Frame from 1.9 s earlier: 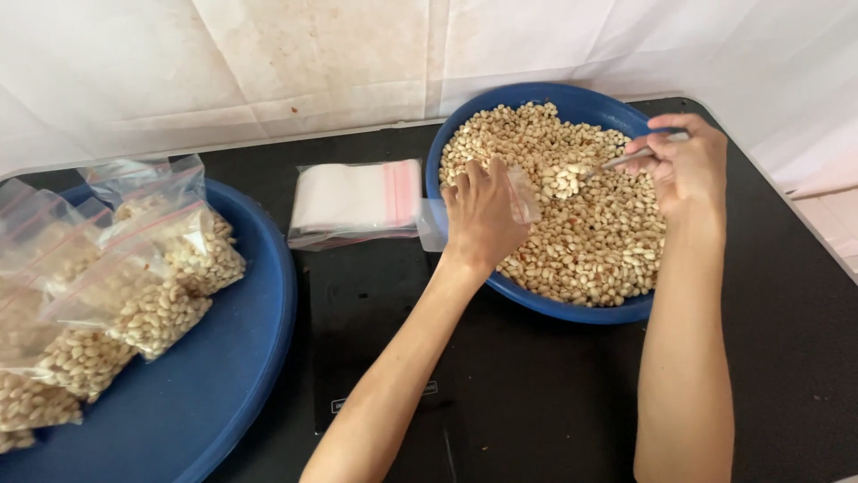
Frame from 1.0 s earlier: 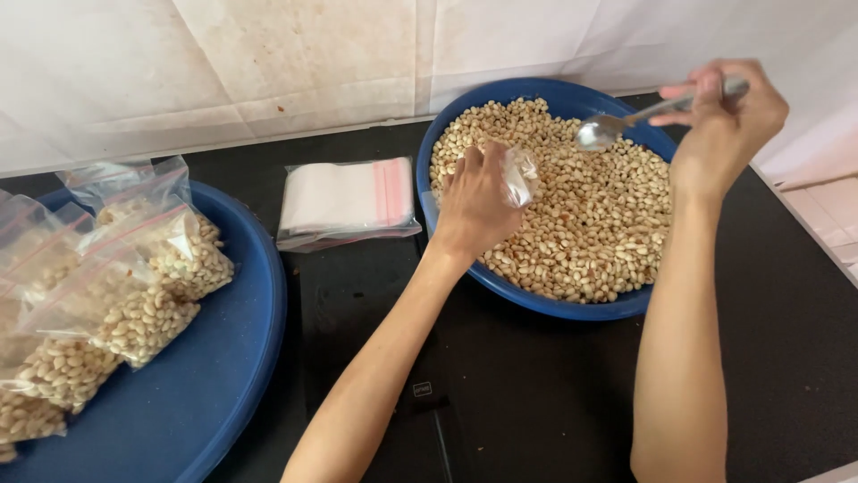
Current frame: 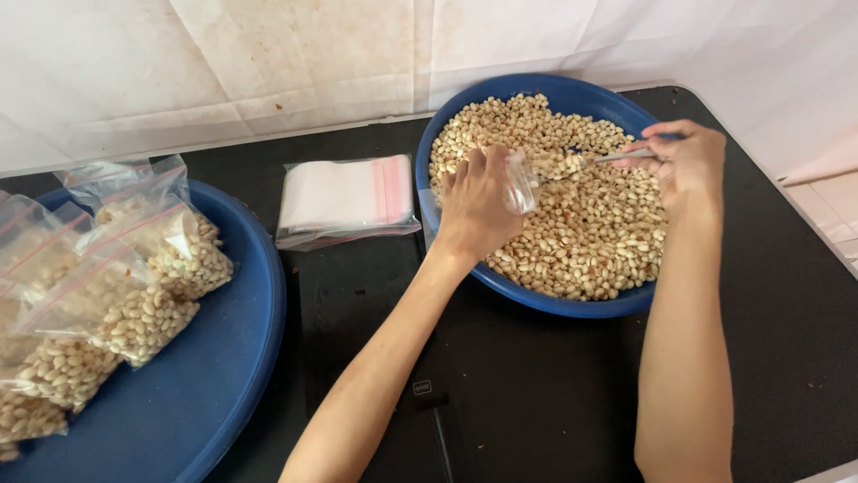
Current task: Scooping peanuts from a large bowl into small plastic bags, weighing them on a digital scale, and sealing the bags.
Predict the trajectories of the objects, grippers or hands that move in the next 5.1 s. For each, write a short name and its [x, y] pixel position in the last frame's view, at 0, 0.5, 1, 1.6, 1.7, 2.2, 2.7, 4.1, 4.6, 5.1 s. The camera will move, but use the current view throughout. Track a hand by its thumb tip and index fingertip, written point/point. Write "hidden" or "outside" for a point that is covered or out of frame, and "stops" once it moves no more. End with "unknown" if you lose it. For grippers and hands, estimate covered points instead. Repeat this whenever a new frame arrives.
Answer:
metal spoon: [610, 157] [596, 143] [650, 119] [577, 172] [575, 171] [580, 175] [584, 173] [572, 131] [632, 126] [575, 168]
small clear zip bag of peanuts: [511, 188] [514, 189] [512, 183] [497, 173] [497, 174] [500, 180] [500, 179] [510, 185] [500, 181] [499, 182]
left hand: [521, 213]/[507, 157] [521, 218]/[505, 163] [521, 217]/[501, 158] [521, 194]/[482, 155] [522, 195]/[483, 154] [522, 204]/[488, 157] [522, 206]/[490, 160] [521, 205]/[501, 159] [527, 197]/[492, 157] [518, 206]/[491, 162]
right hand: [651, 140]/[641, 134] [642, 106]/[625, 104] [722, 76]/[694, 60] [594, 141]/[592, 140] [592, 139]/[590, 138] [598, 142]/[600, 142] [600, 144]/[599, 143] [594, 90]/[588, 89] [687, 89]/[672, 89] [609, 152]/[601, 144]

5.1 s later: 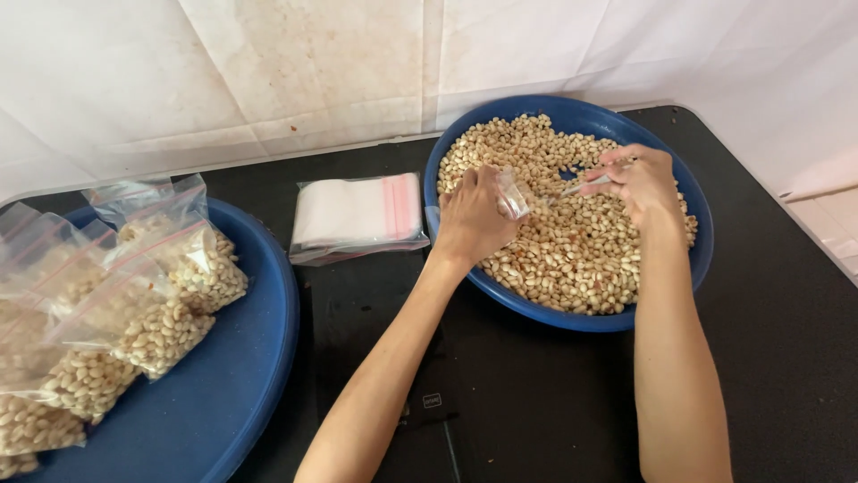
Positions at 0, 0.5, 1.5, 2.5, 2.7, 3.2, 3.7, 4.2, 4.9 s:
metal spoon: [579, 185] [613, 157] [647, 155] [601, 181] [625, 160] [630, 123] [611, 109] [586, 176] [588, 179]
small clear zip bag of peanuts: [505, 199] [508, 200] [510, 194] [511, 168] [513, 169] [522, 172] [524, 172] [509, 164] [520, 173]
left hand: [524, 221]/[497, 179] [529, 224]/[500, 175] [512, 209]/[527, 162] [545, 185]/[503, 132] [547, 184]/[502, 131] [549, 195]/[510, 141] [544, 188]/[510, 141] [540, 170]/[509, 136] [548, 196]/[509, 145]
right hand: [611, 169]/[603, 161] [659, 144]/[652, 129] [697, 117]/[680, 111] [640, 161]/[631, 152] [675, 149]/[669, 128] [696, 103]/[705, 79] [668, 76]/[674, 53] [612, 148]/[615, 131] [637, 158]/[643, 143]

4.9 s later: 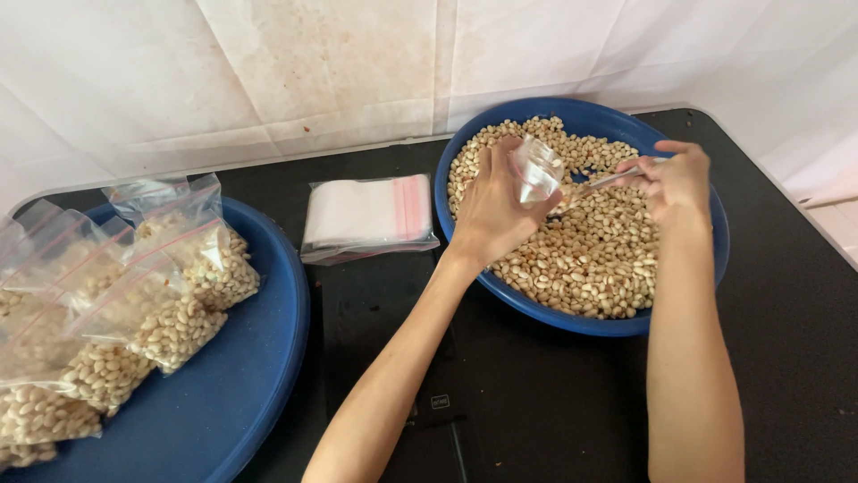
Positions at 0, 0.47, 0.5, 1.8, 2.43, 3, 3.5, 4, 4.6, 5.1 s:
metal spoon: [601, 181] [662, 140] [666, 138] [585, 178] [604, 160] [654, 125] [637, 112] [567, 192] [540, 215] [540, 215]
small clear zip bag of peanuts: [532, 174] [539, 181] [539, 180] [539, 179] [534, 175] [538, 179] [532, 177] [506, 151] [424, 208] [403, 281]
left hand: [561, 197]/[522, 146] [563, 202]/[526, 153] [562, 201]/[526, 152] [558, 206]/[527, 158] [557, 195]/[523, 157] [564, 207]/[526, 155] [557, 202]/[533, 159] [530, 175]/[499, 137] [447, 214]/[402, 181] [390, 319]/[371, 268]
right hand: [651, 161]/[657, 145] [737, 137]/[768, 89] [742, 134]/[776, 82] [610, 162]/[619, 143] [661, 161]/[674, 127] [729, 104]/[758, 65] [715, 77]/[742, 53] [588, 157]/[577, 149] [389, 285]/[414, 224] [387, 319]/[382, 275]

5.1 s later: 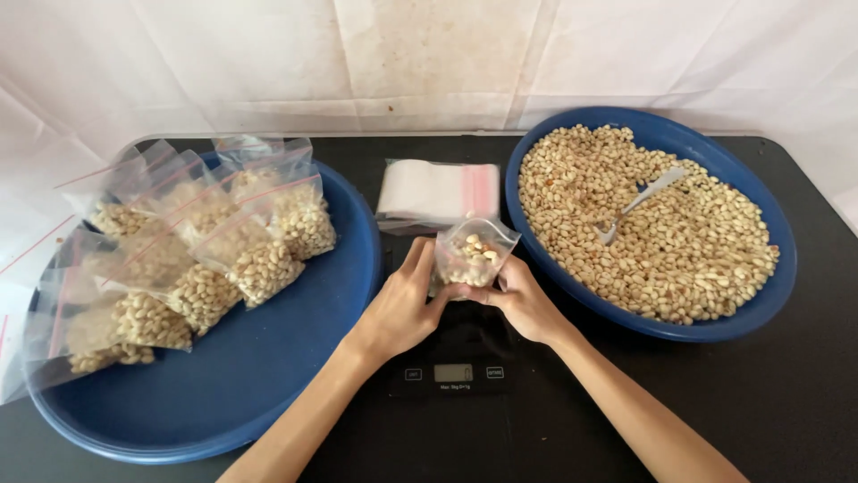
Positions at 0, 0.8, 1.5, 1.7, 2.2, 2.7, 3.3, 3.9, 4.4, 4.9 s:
small clear zip bag of peanuts: [472, 258] [473, 258] [464, 263] [463, 263] [461, 265] [462, 265] [610, 217] [671, 242] [675, 241] [664, 222]
left hand: [461, 288]/[450, 240] [445, 274]/[450, 224] [437, 304]/[444, 231] [428, 298]/[444, 232] [421, 297]/[441, 235] [423, 298]/[438, 243] [424, 278]/[433, 261] [406, 273]/[431, 271] [521, 231]/[526, 238] [580, 218]/[608, 198]
right hand: [456, 290]/[455, 249] [460, 291]/[461, 239] [456, 312]/[457, 244] [461, 315]/[458, 236] [480, 314]/[469, 231] [454, 314]/[452, 243] [620, 261]/[602, 208] [698, 263]/[668, 220] [708, 260]/[689, 222] [680, 252]/[654, 196]

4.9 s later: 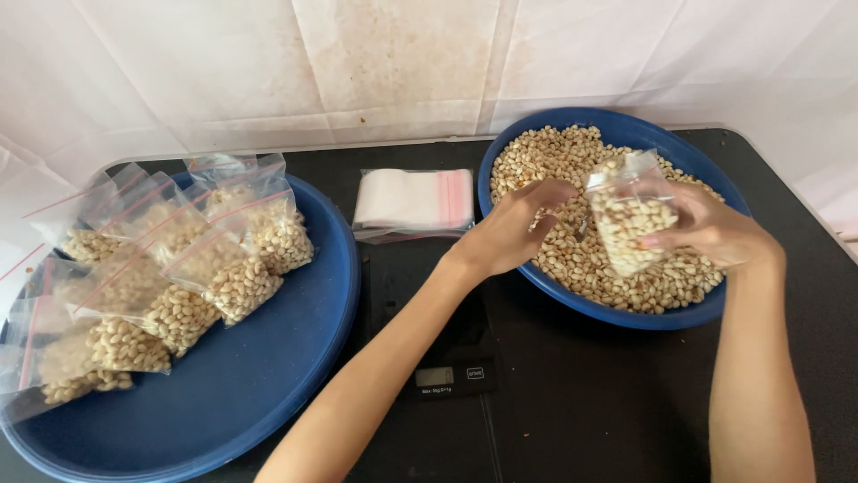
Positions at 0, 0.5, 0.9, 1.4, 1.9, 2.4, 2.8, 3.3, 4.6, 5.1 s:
small clear zip bag of peanuts: [631, 216] [466, 250] [447, 268] stops
left hand: [548, 217]/[573, 196] [439, 232]/[436, 232] [410, 256]/[413, 255] [420, 249]/[421, 245] [422, 248]/[419, 245] [422, 251]/[422, 242] [420, 255]/[414, 246] [415, 249]/[412, 246] [407, 256]/[408, 240] [404, 252]/[406, 239]
right hand: [647, 245]/[619, 191] [455, 278]/[466, 223] [439, 303]/[447, 239] [457, 234]/[446, 226] [500, 205]/[498, 198] [552, 212]/[533, 199] [485, 252]/[481, 221] [483, 243]/[486, 238] [444, 315]/[433, 243] [423, 305]/[425, 249]

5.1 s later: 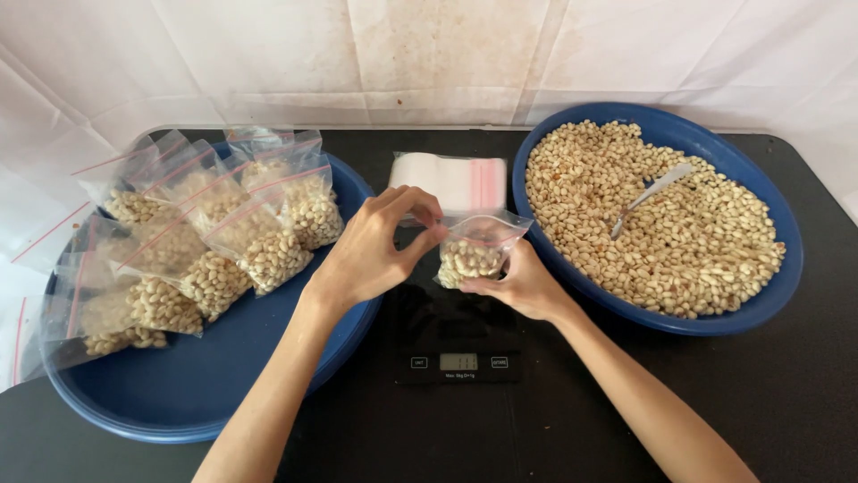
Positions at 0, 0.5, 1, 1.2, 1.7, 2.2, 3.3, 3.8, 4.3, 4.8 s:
small clear zip bag of peanuts: [475, 252] [617, 201] [647, 202] [651, 200] [648, 200] [608, 197] [475, 263] stops
left hand: [441, 234]/[445, 220] [423, 207]/[424, 213] [427, 216]/[426, 223] [427, 217]/[426, 223] [428, 220]/[427, 226] [449, 221]/[446, 218] [449, 249]/[443, 239] [447, 255]/[446, 233] stops
right hand: [452, 289]/[457, 234] [568, 242]/[587, 183] [694, 230]/[659, 185] [693, 228]/[671, 188] [699, 232]/[656, 209] [551, 229]/[559, 183] [463, 306]/[456, 244] [478, 313]/[462, 235] [490, 304]/[473, 231] [497, 301]/[478, 230]

